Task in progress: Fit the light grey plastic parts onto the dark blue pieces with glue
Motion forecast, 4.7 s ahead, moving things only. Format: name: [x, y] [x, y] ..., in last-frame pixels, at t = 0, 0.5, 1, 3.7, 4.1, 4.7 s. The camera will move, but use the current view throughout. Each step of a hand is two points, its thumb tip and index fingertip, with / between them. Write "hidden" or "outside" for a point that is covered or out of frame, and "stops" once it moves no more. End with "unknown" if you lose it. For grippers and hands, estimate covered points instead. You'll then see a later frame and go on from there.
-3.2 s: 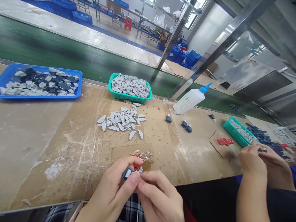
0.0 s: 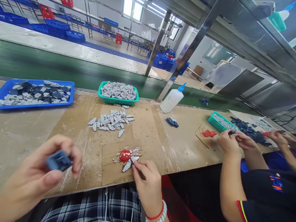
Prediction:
dark blue plastic piece: hidden [106, 171] [115, 170] hidden hidden hidden
light grey plastic part: [134, 160] [134, 161] [113, 163] hidden hidden hidden
dark blue plastic piece: hidden hidden hidden [103, 130] [100, 176] [112, 165]
light grey plastic part: hidden hidden hidden [135, 158] [139, 157] [114, 166]
right hand: [136, 166]/[132, 165] [141, 166]/[140, 161] [121, 179]/[113, 184] [138, 165]/[133, 163] [143, 158]/[139, 156] [118, 175]/[110, 172]

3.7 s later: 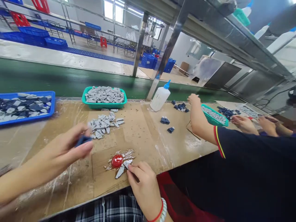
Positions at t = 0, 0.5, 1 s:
dark blue plastic piece: [84, 141] [88, 191] [99, 177]
light grey plastic part: [128, 163] [129, 163] [100, 178]
left hand: [105, 136]/[100, 138] [103, 195]/[94, 198] [107, 179]/[112, 176]
right hand: [131, 171]/[126, 170] [133, 164]/[129, 161] [106, 187]/[95, 186]

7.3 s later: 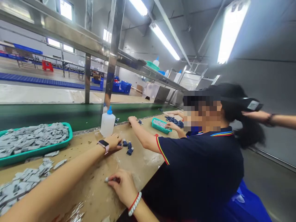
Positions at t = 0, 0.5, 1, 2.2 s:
dark blue plastic piece: [120, 144] outside hidden outside
light grey plastic part: [108, 179] outside outside outside
left hand: [122, 147]/[120, 143] [28, 216]/outside unknown
right hand: [108, 184]/[107, 180] outside outside outside

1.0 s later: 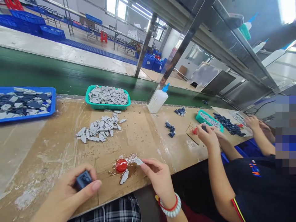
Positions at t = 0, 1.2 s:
light grey plastic part: [138, 162] [96, 183]
right hand: [141, 164]/[139, 161] [104, 183]/[104, 175]

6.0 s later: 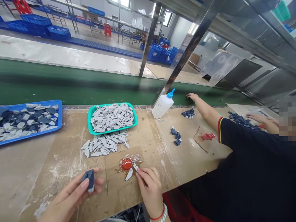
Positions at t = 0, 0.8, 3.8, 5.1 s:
dark blue plastic piece: [89, 180] [110, 163] hidden hidden
light grey plastic part: [136, 167] [114, 165] hidden hidden
left hand: [90, 178]/[97, 172] [116, 164]/[120, 158] [105, 171]/[99, 166] unknown
right hand: [140, 174]/[136, 171] [118, 170]/[112, 171] [140, 160]/[140, 156] [131, 127]/[126, 126]

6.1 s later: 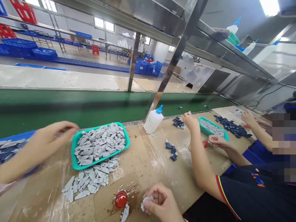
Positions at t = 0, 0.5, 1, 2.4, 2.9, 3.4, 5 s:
dark blue plastic piece: hidden [170, 145] [135, 156] hidden hidden hidden hidden
light grey plastic part: [147, 202] [140, 206] [134, 198] hidden hidden hidden hidden
dark blue plastic piece: hidden hidden hidden [128, 121] [122, 118] [117, 115] [93, 206]
light grey plastic part: hidden hidden hidden hidden hidden [128, 137] [124, 192]
left hand: [77, 129]/[77, 129] [171, 149]/[172, 144] [142, 160]/[139, 156] unknown
right hand: [145, 203]/[146, 197] [138, 209]/[136, 202] [139, 205]/[134, 203] [121, 134]/[121, 135] [114, 129]/[116, 127] [125, 137]/[124, 136] [127, 196]/[126, 192]

